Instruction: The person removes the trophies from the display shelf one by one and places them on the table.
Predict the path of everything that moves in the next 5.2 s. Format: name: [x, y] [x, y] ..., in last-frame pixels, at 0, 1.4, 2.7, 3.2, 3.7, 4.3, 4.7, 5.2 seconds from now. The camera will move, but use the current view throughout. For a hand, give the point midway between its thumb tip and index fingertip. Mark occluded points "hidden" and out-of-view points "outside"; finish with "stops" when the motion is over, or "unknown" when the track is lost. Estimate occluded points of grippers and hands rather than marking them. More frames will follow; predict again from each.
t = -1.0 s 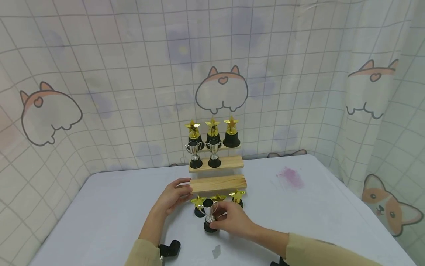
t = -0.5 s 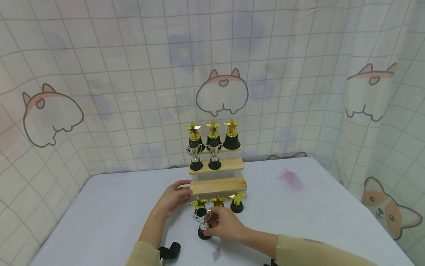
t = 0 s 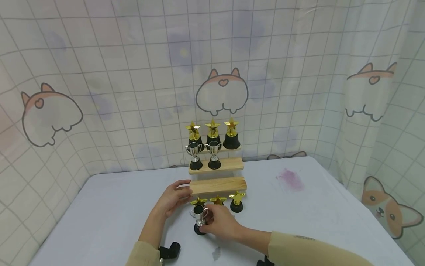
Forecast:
right hand: [201, 220] [216, 213] [222, 170] [221, 162] [218, 159] [214, 157] stops

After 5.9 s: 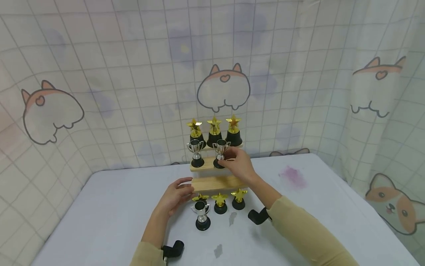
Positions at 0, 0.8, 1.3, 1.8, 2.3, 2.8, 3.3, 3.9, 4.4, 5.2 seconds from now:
silver cup trophy: [220, 154] [222, 162] [222, 168] [224, 175] [229, 183] [231, 191] [228, 202] [223, 212] stops
right hand: [219, 156] [221, 166] [221, 172] [223, 179] [228, 187] [229, 195] [227, 204] [222, 213] [221, 215] [224, 212]

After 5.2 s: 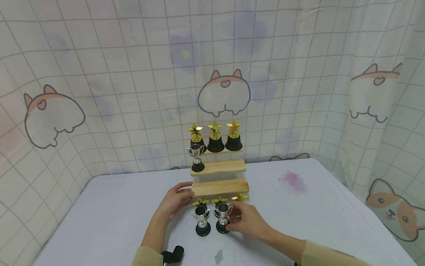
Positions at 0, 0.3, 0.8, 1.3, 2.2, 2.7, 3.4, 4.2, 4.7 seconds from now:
right hand: [224, 216] [230, 213] [235, 206] [230, 192] [214, 171] [209, 162] [201, 160] stops

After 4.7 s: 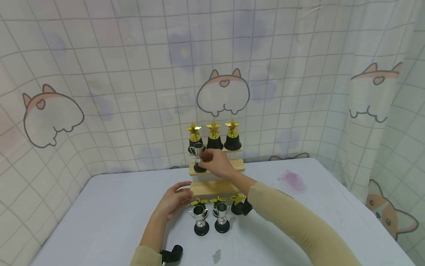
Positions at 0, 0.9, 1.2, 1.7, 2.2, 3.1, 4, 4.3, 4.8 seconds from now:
silver cup trophy: [199, 158] [210, 158] [216, 157] [225, 158] [237, 162] [254, 184] [248, 205] [245, 209] [242, 212]
right hand: [200, 160] [211, 161] [215, 161] [223, 162] [235, 166] [251, 187] [245, 207] [243, 210] [240, 213]

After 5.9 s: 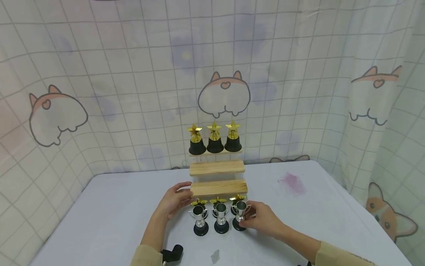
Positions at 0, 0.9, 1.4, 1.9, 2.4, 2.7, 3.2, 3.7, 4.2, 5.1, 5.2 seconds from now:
large gold star trophy: [232, 137] [232, 137] [232, 137] [232, 137] [232, 137] [232, 137] [234, 137] [237, 140] [239, 147] [239, 168] [238, 172]
right hand: [238, 216] [247, 173] [239, 143] [234, 136] [231, 134] [231, 135] [231, 136] [235, 138] [238, 146] [238, 167] [237, 170]

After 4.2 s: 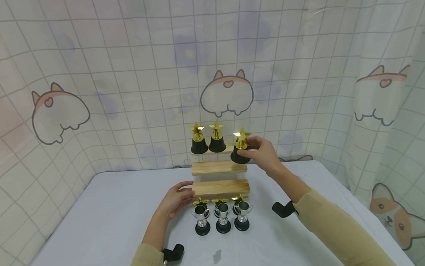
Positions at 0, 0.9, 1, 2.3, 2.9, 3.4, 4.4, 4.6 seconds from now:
large gold star trophy: [241, 147] [242, 168] [241, 172] [229, 212] [223, 228] [221, 238] [215, 246] [212, 245]
right hand: [240, 146] [240, 167] [240, 170] [227, 205] [221, 220] [219, 231] [215, 235] [212, 235]

